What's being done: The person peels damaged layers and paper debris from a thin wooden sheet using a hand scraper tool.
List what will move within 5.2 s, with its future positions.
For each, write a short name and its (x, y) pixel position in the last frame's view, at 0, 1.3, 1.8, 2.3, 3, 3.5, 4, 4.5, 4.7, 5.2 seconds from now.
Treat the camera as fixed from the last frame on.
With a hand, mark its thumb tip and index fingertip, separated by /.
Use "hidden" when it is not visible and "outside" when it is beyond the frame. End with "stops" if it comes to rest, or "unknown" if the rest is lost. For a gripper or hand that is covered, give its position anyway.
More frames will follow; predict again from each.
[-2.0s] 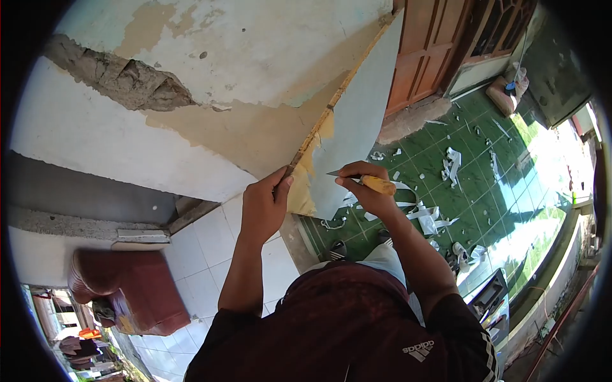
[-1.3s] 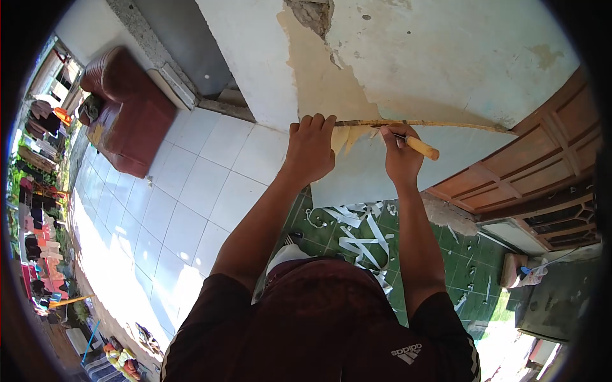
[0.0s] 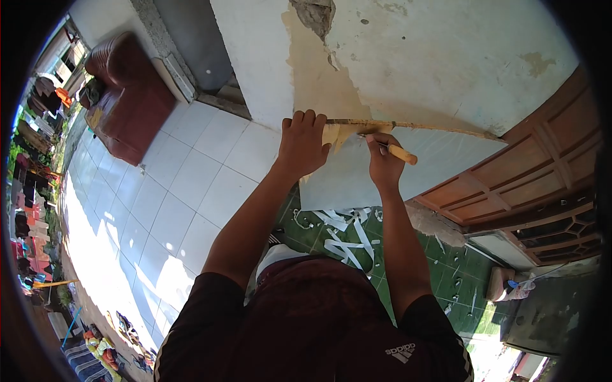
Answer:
scraper with wooden handle: (390, 148) (396, 143) (398, 141) (388, 137) (429, 110) (415, 107) (416, 109) (412, 112) stops
thin wooden sheet with grey covering: (373, 165) (372, 166) (370, 165) (374, 168) (383, 162) (389, 155) (391, 158) (394, 165) stops
left hand: (325, 146)/(321, 121) (325, 146)/(322, 124) (326, 148)/(322, 122) (327, 149)/(322, 123) (352, 146)/(356, 139) (349, 135)/(358, 132) (350, 155)/(351, 153) (358, 133)/(353, 135) (361, 132)/(355, 134) (354, 141)/(351, 143)
right hand: (366, 138)/(371, 140) (374, 132)/(377, 135) (375, 130)/(378, 133) (367, 134)/(372, 135) (419, 92)/(420, 86) (404, 98)/(408, 98) (404, 100)/(407, 99) (402, 104)/(406, 101) stops

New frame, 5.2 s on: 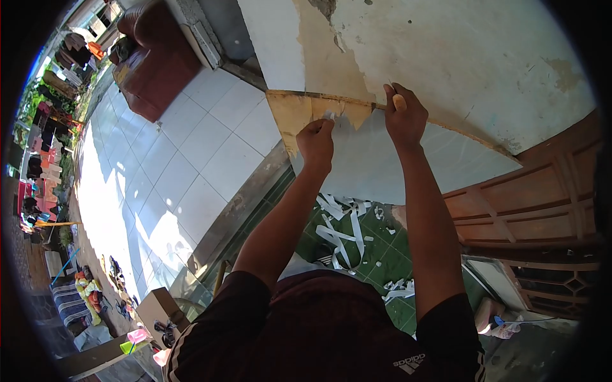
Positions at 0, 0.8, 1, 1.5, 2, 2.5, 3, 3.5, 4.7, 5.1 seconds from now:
scraper with wooden handle: (398, 99) (359, 128) (362, 128) (359, 125) (362, 125) (361, 129) (370, 130) (367, 132) (375, 134) (364, 135)
thin wooden sheet with grey covering: (373, 155) (346, 151) (341, 154) (341, 155) (338, 158) (334, 159) (338, 159) stops
left hand: (331, 122)/(330, 124) (303, 112)/(293, 91) (305, 116)/(295, 94) (302, 117)/(296, 99) (297, 119)/(296, 103) (295, 118)/(293, 102) (294, 119)/(293, 103) (294, 122)/(294, 108) stops
right hand: (386, 87)/(394, 86) (343, 119)/(341, 114) (344, 118)/(342, 113) (343, 116)/(341, 113) (343, 117)/(341, 112) (341, 117)/(340, 114) (349, 121)/(347, 116) (349, 122)/(348, 118) (348, 124)/(349, 121) (343, 126)/(342, 121)

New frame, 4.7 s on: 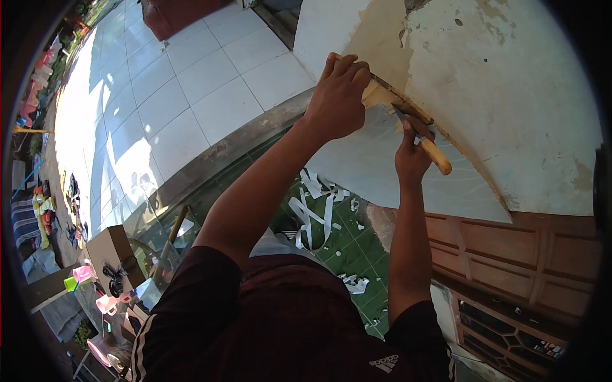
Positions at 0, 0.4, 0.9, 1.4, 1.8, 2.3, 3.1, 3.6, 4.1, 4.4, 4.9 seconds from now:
scraper with wooden handle: (425, 143) (414, 140) (406, 134) (406, 136) (409, 135) (409, 133) (480, 119) (469, 111) (465, 108) stops
left hand: (352, 95)/(363, 83) (356, 99)/(365, 86) (352, 98)/(363, 85) (354, 100)/(363, 89) (355, 101)/(364, 89) (356, 102)/(365, 92) (365, 119)/(363, 111) (381, 109)/(375, 112) (378, 112)/(376, 115) (366, 134)/(362, 134) (379, 111)/(374, 113)
right hand: (403, 122)/(404, 119) (397, 122)/(399, 116) (392, 120)/(394, 115) (393, 122)/(393, 115) (393, 120)/(395, 116) (395, 120)/(395, 117) (470, 99)/(463, 101) (455, 96)/(453, 105) (451, 93)/(451, 106) stops

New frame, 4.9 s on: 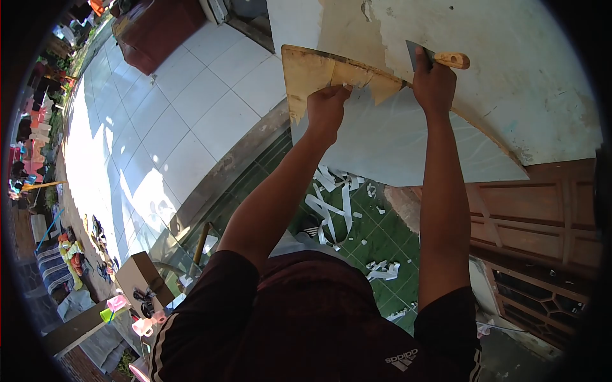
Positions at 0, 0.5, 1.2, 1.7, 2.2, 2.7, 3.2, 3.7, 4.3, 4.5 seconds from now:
scraper with wooden handle: (437, 57) (436, 55) (437, 55) (437, 52) (374, 104) (359, 104) (362, 102) (361, 99) (384, 99) (409, 78)
thin wooden sheet with grey covering: (384, 126) (383, 125) (384, 125) (383, 123) (358, 127) (358, 127) (352, 122) (354, 122) (363, 119) (367, 120)
long white paper strip: (347, 88) (339, 105) (330, 125) (311, 201) hidden hidden hidden hidden hidden hidden
left hand: (350, 89)/(348, 93) (339, 117)/(336, 121) (328, 146)/(326, 149) (314, 210)/(310, 212) (312, 192)/(318, 186) (289, 84)/(273, 58) (303, 80)/(290, 55) (303, 80)/(289, 54) (304, 79)/(283, 53) (305, 83)/(280, 60)
right hand: (416, 49)/(422, 62) (415, 49)/(421, 61) (415, 48)/(423, 63) (415, 45)/(423, 61) (350, 89)/(349, 82) (346, 91)/(344, 83) (348, 87)/(346, 81) (346, 89)/(344, 83) (354, 91)/(356, 87) (377, 72)/(379, 73)

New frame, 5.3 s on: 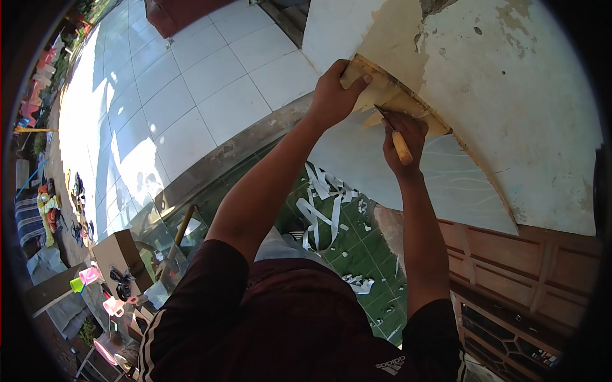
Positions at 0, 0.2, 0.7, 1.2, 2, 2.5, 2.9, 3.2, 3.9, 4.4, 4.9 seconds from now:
scraper with wooden handle: (396, 136) (395, 135) (395, 136) (391, 134) (390, 135) (385, 150) (391, 139) (388, 138) (392, 143) stops
left hand: (370, 79)/(355, 70) (369, 77)/(353, 70) (371, 76)/(356, 70) (371, 74)/(355, 68) (370, 78)/(354, 71) (366, 78)/(352, 69) (362, 100)/(346, 77) (363, 99)/(346, 78) stops
right hand: (388, 121)/(386, 114) (386, 121)/(384, 115) (386, 123)/(385, 117) (382, 121)/(382, 114) (383, 126)/(382, 119) (366, 138)/(367, 134) (382, 128)/(381, 121) (379, 127)/(377, 119) (381, 129)/(381, 123) stops

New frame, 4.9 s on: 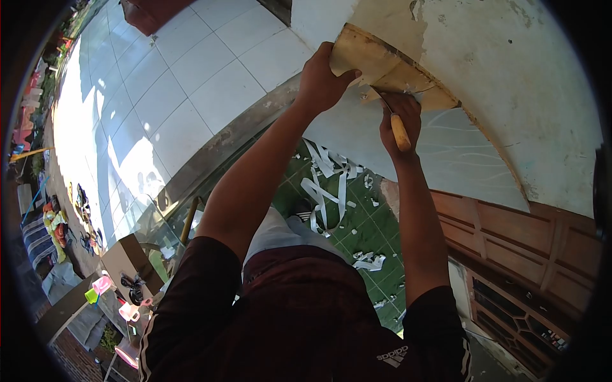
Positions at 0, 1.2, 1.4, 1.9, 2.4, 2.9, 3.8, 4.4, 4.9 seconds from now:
scraper with wooden handle: (395, 118) (389, 112) (389, 113) (384, 107) (468, 144) (494, 86) (484, 82) (497, 107) (384, 119)
thin wooden sheet with grey covering: (399, 130) (397, 130) (395, 131) (397, 131) (401, 132) (414, 128) (414, 130) (414, 130) (389, 132)
short white paper strip: hidden hidden hidden hidden hidden (364, 83) (358, 93) (318, 158) hidden
left hand: (359, 75)/(338, 55) (360, 74)/(337, 55) (358, 76)/(336, 56) (361, 72)/(338, 52) (348, 70)/(324, 47) (369, 87)/(361, 88) (357, 99)/(353, 100) (321, 164)/(321, 154) (332, 89)/(328, 60)
right hand: (385, 102)/(382, 96) (374, 97)/(373, 90) (373, 101)/(372, 92) (372, 95)/(371, 91) (455, 104)/(458, 92) (479, 65)/(475, 76) (467, 65)/(468, 79) (484, 77)/(481, 75) (372, 104)/(373, 95)

